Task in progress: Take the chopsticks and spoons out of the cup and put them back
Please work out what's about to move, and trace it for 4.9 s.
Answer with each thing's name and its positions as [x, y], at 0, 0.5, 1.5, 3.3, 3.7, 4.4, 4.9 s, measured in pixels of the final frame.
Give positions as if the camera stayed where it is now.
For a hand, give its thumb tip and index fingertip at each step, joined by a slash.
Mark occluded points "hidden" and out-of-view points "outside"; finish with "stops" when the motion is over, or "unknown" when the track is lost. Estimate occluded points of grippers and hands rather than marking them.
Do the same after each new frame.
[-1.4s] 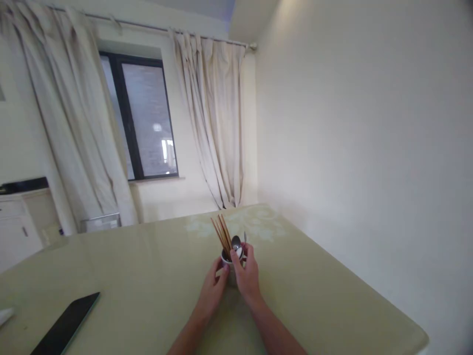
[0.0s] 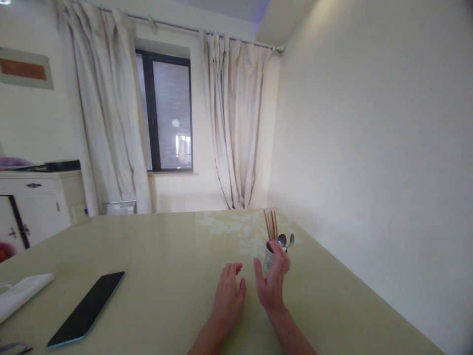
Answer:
gray patterned cup: [273, 259] [273, 259] [273, 259] [227, 283] stops
bunch of wooden chopsticks: [271, 227] [271, 227] [271, 227] [223, 249] [198, 220] [187, 258] [173, 280]
large metal spoon: [282, 242] [282, 242] [282, 242] [226, 256] stops
slender metal spoon: [290, 242] [290, 242] [290, 242] [234, 250] stops
white ceramic spoon: [280, 252] [280, 252] [280, 252] [230, 269] stops
left hand: [243, 280]/[244, 269] [252, 292]/[251, 293] [265, 303]/[264, 319] [220, 224]/[220, 238] [187, 193]/[190, 206] [189, 258]/[186, 266] [182, 271]/[172, 268]
right hand: [257, 259]/[267, 243] [223, 285]/[218, 285] [231, 276]/[217, 286] [214, 291]/[227, 256] unknown

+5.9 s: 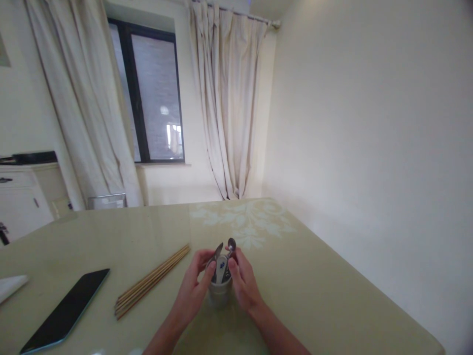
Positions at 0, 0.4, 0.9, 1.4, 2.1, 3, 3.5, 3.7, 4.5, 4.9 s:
large metal spoon: [217, 254] [229, 259] [199, 251] [159, 255] [172, 254] stops
slender metal spoon: [231, 248] [239, 254] [236, 256] [225, 257] [256, 250] [176, 245] [158, 259] stops
white ceramic spoon: [221, 268] [221, 268] [221, 268] [221, 268] [221, 268] [221, 268] [223, 272] [223, 274] [240, 243] [221, 257]
left hand: [215, 260]/[215, 254] [214, 267]/[223, 276] [194, 253]/[191, 244] [155, 258]/[160, 255] [177, 265]/[176, 261] [172, 257]/[180, 252] [154, 264]/[160, 263] [154, 264]/[160, 263] [188, 264]/[192, 251] [207, 272]/[219, 257]
right hand: [229, 259]/[223, 250] [227, 255]/[226, 259] [233, 251]/[228, 261] [236, 250]/[230, 261] [271, 237]/[268, 237] [235, 245]/[235, 246] [226, 261]/[229, 261] [228, 261]/[229, 264] [252, 239]/[252, 242] [222, 257]/[226, 260]

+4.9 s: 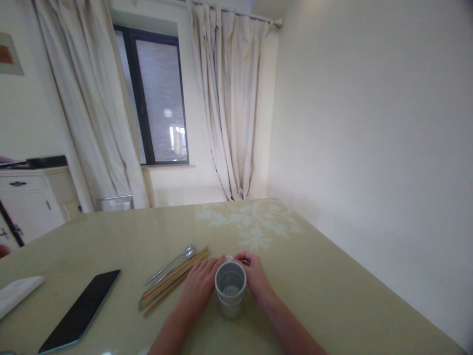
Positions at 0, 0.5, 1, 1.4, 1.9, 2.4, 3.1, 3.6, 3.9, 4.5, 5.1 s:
gray patterned cup: [231, 292] [231, 292] [231, 292] [231, 292] [231, 292] [232, 269] [223, 268] [218, 279] [222, 283] [222, 288] [222, 288]
wooden chopstick: hidden hidden hidden hidden hidden hidden hidden hidden [197, 264] [225, 255] [258, 230]
white ceramic spoon: [230, 258] [194, 266] [188, 272] [173, 251] [174, 255] [169, 258] stops
left hand: [216, 273]/[227, 258] [190, 273]/[197, 259] [185, 276]/[191, 267] [167, 257]/[172, 246] [169, 259]/[174, 256] [197, 267]/[203, 260] [186, 270]/[185, 265] [188, 267]/[190, 267] [189, 270]/[189, 271] [216, 270]/[218, 269] [193, 268]/[196, 264]
right hand: [230, 258]/[234, 261] [241, 247]/[237, 259] [244, 245]/[238, 257] [244, 247]/[237, 259] [247, 249]/[234, 258] [221, 282]/[229, 253] [216, 283]/[220, 258] [213, 303]/[216, 264] [221, 319]/[216, 269] [228, 259]/[224, 260] [267, 228]/[264, 228]

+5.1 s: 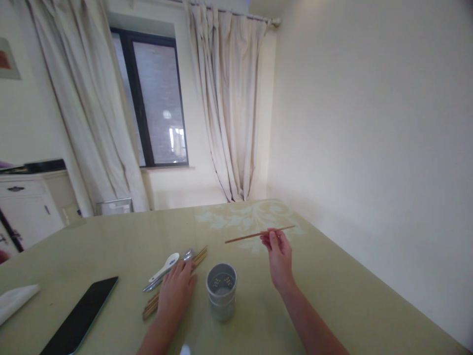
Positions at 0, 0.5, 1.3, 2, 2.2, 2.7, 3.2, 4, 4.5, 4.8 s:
wooden chopstick: [259, 234] [236, 263] [232, 258] stops
wooden chopstick: hidden hidden [213, 265] [261, 247] [240, 262] stops
wooden chopstick: hidden hidden hidden hidden hidden [207, 273] [267, 241] [227, 253] stops
wooden chopstick: hidden hidden hidden hidden hidden hidden hidden [209, 270] [250, 243] [266, 241]
left hand: [193, 274]/[197, 269] [188, 274]/[190, 277] [215, 279]/[220, 278] [188, 272]/[190, 275] [188, 274]/[190, 278] [214, 276]/[218, 276] [183, 272]/[186, 268] [208, 274]/[212, 277] [194, 272]/[201, 268] [180, 272]/[181, 273]
right hand: [269, 232]/[265, 232] [241, 250]/[235, 251] [226, 263]/[225, 269] [279, 231]/[275, 231] [255, 241]/[248, 246] [227, 263]/[225, 271] [283, 230]/[280, 232] [229, 265]/[226, 270] [263, 236]/[259, 239] [280, 230]/[276, 230]

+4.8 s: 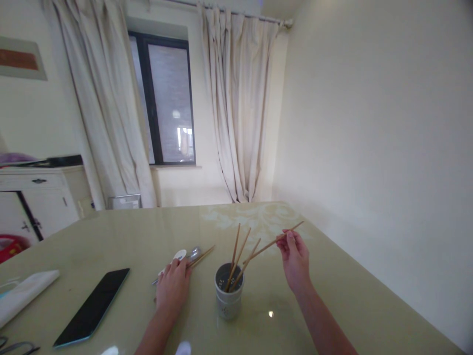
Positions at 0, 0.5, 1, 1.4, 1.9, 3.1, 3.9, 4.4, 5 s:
wooden chopstick: [272, 243] [237, 255] hidden hidden hidden hidden hidden hidden hidden
wooden chopstick: hidden [202, 262] [245, 253] [270, 246] [241, 254] stops
wooden chopstick: hidden hidden hidden hidden [219, 261] [273, 247] [253, 278] stops
large metal spoon: [192, 255] [192, 255] [192, 255] [192, 255] [192, 255] [192, 255] [233, 261] [278, 245] [241, 273]
left hand: [186, 268]/[187, 268] [197, 265]/[200, 269] [212, 266]/[216, 266] [186, 268]/[188, 267] [213, 265]/[216, 268] [181, 267]/[183, 265] [221, 275]/[227, 274] [176, 267]/[180, 259] [178, 267]/[181, 268]
right hand: [288, 232]/[283, 233] [234, 270]/[234, 276] [257, 244]/[252, 248] [285, 233]/[279, 234] [238, 258]/[236, 270] [288, 234]/[283, 229] [237, 260]/[233, 266] [293, 235]/[286, 238] [262, 251]/[249, 264]

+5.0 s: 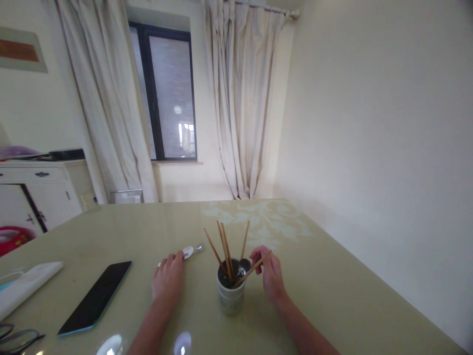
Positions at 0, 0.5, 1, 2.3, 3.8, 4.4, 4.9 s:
slender metal spoon: [196, 248] [196, 252] [235, 256] [251, 260] [253, 260] stops
white ceramic spoon: [185, 253] [181, 253] [181, 253] [181, 253] [202, 246] [229, 269] [234, 277]
left hand: [179, 260]/[182, 262] [183, 261]/[184, 263] [216, 268]/[220, 272] [226, 260]/[233, 260] [208, 248]/[206, 244] [232, 265]/[233, 265] [232, 266]/[233, 263]
right hand: [263, 247]/[251, 260] [252, 249]/[246, 265] [241, 256]/[240, 263] [253, 249]/[250, 251] [251, 253]/[250, 266] [251, 253]/[250, 266] [272, 252]/[248, 252]

